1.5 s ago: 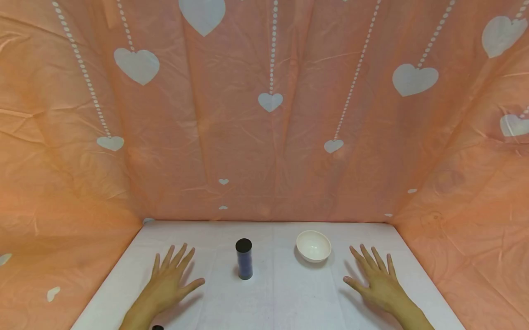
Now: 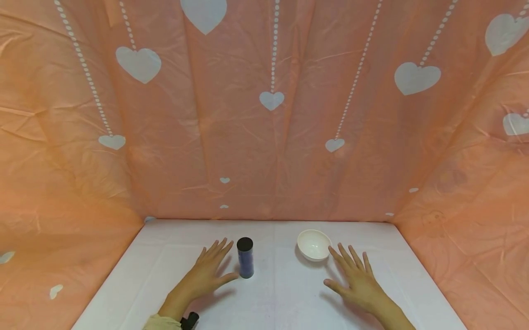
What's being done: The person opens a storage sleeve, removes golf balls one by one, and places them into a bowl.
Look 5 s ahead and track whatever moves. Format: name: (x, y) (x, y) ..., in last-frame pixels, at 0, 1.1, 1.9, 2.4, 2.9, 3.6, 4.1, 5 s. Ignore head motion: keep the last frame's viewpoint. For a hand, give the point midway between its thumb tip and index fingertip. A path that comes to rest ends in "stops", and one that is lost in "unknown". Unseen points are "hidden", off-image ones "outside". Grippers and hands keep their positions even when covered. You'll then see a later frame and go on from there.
clear plastic tube: (246, 259) (246, 260) (249, 262) (253, 264) (256, 265) (259, 269) stops
black round cap: (245, 244) (244, 244) (257, 248) (266, 253) (272, 258) (277, 263) stops
blue golf ball: (246, 253) (245, 254) (253, 256) (259, 258) (265, 262) (269, 265) stops
blue golf ball: (246, 261) (246, 262) (247, 264) (250, 266) (254, 267) (256, 270) stops
left hand: (232, 258) (246, 259) (250, 262) (254, 266) (257, 270) (260, 273) stops
right hand: (323, 265) (306, 262) (291, 262) (287, 260) (283, 259) (276, 263) (275, 262) (276, 266)

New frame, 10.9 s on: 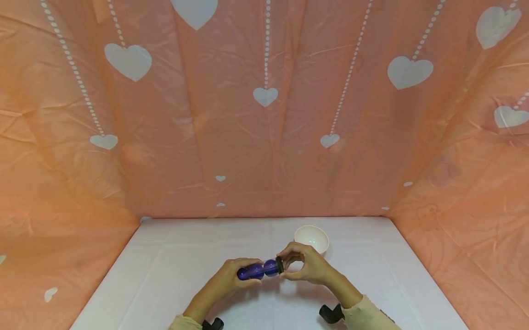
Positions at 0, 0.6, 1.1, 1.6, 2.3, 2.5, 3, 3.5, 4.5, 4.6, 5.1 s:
black round cap: (279, 265) (280, 265) (286, 262) (288, 273) (290, 284) (290, 286) (293, 292) stops
right hand: (277, 268) (278, 268) (283, 264) (285, 276) (286, 285) (287, 287) (291, 294) (291, 287) (279, 264) stops

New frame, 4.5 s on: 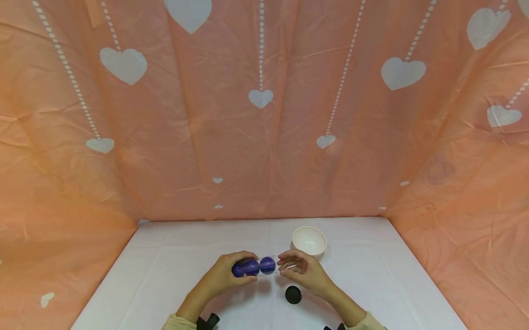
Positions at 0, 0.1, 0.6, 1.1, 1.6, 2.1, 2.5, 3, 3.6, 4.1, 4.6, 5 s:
blue golf ball: (267, 265) (268, 266) (268, 265) (267, 265) (267, 264) (267, 265) (266, 265) (266, 265) (273, 265) (274, 265) (277, 264) (280, 262)

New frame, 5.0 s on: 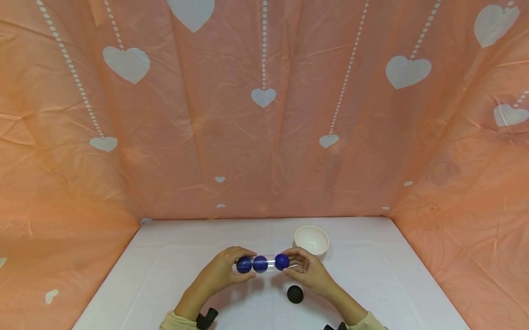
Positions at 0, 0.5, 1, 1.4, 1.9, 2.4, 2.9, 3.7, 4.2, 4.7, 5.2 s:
blue golf ball: (282, 261) (293, 253) (306, 241) (309, 238) (309, 241) (309, 241) (310, 242) (307, 248) stops
right hand: (280, 264) (292, 255) (304, 243) (307, 241) (307, 243) (307, 244) (308, 243) (303, 246) (292, 255) (283, 262) (278, 265)

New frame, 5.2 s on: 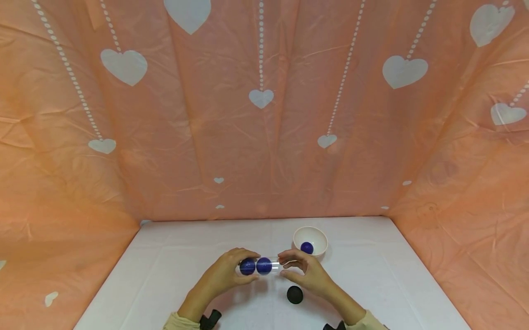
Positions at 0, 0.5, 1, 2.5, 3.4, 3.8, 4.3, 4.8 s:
blue golf ball: (264, 266) (263, 267) (264, 266) (282, 264) (304, 244) (312, 240) stops
blue golf ball: (247, 267) (247, 267) (248, 266) (262, 267) stops
right hand: (277, 265) (276, 267) (276, 267) (279, 266) (301, 246) (309, 241) stops

